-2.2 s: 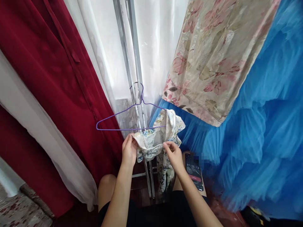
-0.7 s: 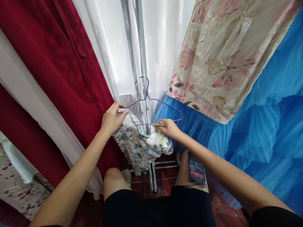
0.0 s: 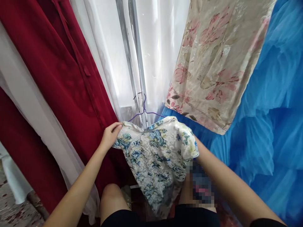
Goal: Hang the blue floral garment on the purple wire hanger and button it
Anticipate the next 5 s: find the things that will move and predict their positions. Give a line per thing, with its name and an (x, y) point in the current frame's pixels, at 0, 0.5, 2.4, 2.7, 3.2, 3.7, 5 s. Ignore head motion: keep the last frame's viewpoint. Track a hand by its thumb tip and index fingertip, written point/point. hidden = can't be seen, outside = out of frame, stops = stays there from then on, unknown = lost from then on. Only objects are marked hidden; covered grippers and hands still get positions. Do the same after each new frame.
blue floral garment: (154, 161) (151, 162) (142, 165) (140, 159) (142, 158) (147, 160) (152, 152)
purple wire hanger: (145, 120) (146, 122) (138, 125) stops
left hand: (122, 126)/(124, 125) (115, 133)/(116, 134) (127, 170)/(129, 164) (138, 172)/(132, 164) (152, 181)/(149, 175) (155, 180)/(155, 185) (103, 148)/(104, 151)

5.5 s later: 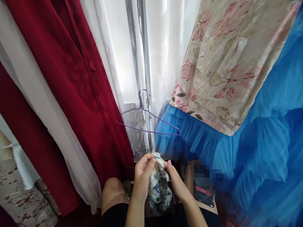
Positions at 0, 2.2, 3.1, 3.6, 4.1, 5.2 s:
blue floral garment: (159, 184) (149, 156) (145, 175) (133, 172) (150, 160) (149, 159)
purple wire hanger: (144, 120) (142, 118) (117, 132) (143, 136) (152, 112) (152, 118)
left hand: (153, 158)/(155, 157) (118, 117)/(116, 118) (117, 126)/(119, 130) unknown
right hand: (166, 162)/(158, 167) (168, 118)/(167, 117) (136, 134)/(130, 124) (187, 139)/(180, 143) (193, 118)/(188, 121) (156, 168)/(156, 178)

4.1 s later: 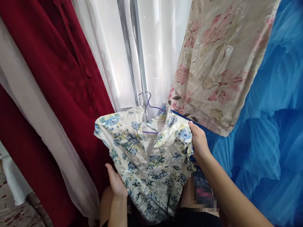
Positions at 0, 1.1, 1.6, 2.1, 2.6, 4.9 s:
blue floral garment: (149, 164) (148, 163) (154, 159) (155, 153) (149, 154) (162, 194)
purple wire hanger: (149, 117) (149, 123) stops
right hand: (189, 120)/(185, 123) (155, 172)/(156, 183) (174, 169)/(174, 179) (161, 166)/(160, 179) (153, 121)/(150, 128) (180, 187)/(174, 176)

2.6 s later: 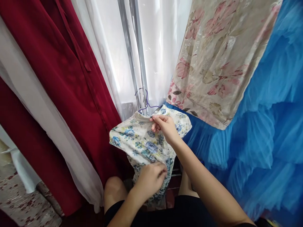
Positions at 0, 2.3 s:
blue floral garment: (150, 146) (162, 183)
left hand: (162, 171)/(167, 172) (138, 181)/(138, 180)
right hand: (153, 115)/(150, 122) (178, 176)/(173, 166)

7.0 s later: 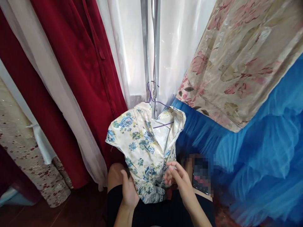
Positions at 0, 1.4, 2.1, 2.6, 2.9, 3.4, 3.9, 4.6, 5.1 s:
blue floral garment: (148, 151) (154, 145) (152, 147) (146, 143) (156, 142) (157, 173) (187, 186) (160, 146) (153, 137)
purple wire hanger: (154, 111) (154, 111) (154, 111) (154, 111) (154, 111) (154, 111) (154, 111) (154, 111) (148, 106)
left hand: (136, 169)/(143, 159) (160, 173)/(161, 176) (148, 130)/(150, 123) (122, 105)/(123, 108) (115, 128)/(116, 132) (157, 145)/(159, 147) unknown
right hand: (169, 165)/(165, 166) (156, 154)/(158, 162) (157, 114)/(157, 119) (154, 132)/(157, 137) (156, 146)/(156, 151) (157, 159)/(155, 157) (196, 173)/(199, 167) (163, 109)/(165, 113) (167, 109)/(168, 112)

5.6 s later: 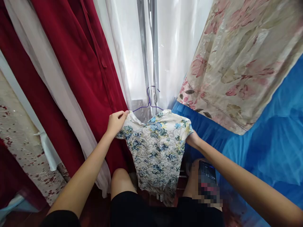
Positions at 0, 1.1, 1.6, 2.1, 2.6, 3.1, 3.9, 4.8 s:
blue floral garment: (155, 153) (120, 181) (157, 148) (155, 153) (156, 149) (157, 151) (157, 144) (161, 146)
purple wire hanger: (150, 112) (126, 145) (160, 104) (154, 117) (158, 115) stops
left hand: (128, 112)/(126, 119) (146, 112)/(152, 124) (122, 136)/(134, 134) (141, 159)/(139, 154) (156, 171)/(152, 165) (151, 169)/(142, 163) (169, 170)/(173, 170) (161, 113)/(162, 115)
right hand: (184, 122)/(178, 128) (164, 140)/(163, 142) (192, 113)/(192, 115) (193, 121)/(188, 121) (166, 159)/(166, 168) (170, 160)/(173, 170) (167, 128)/(167, 136) (163, 122)/(164, 130)

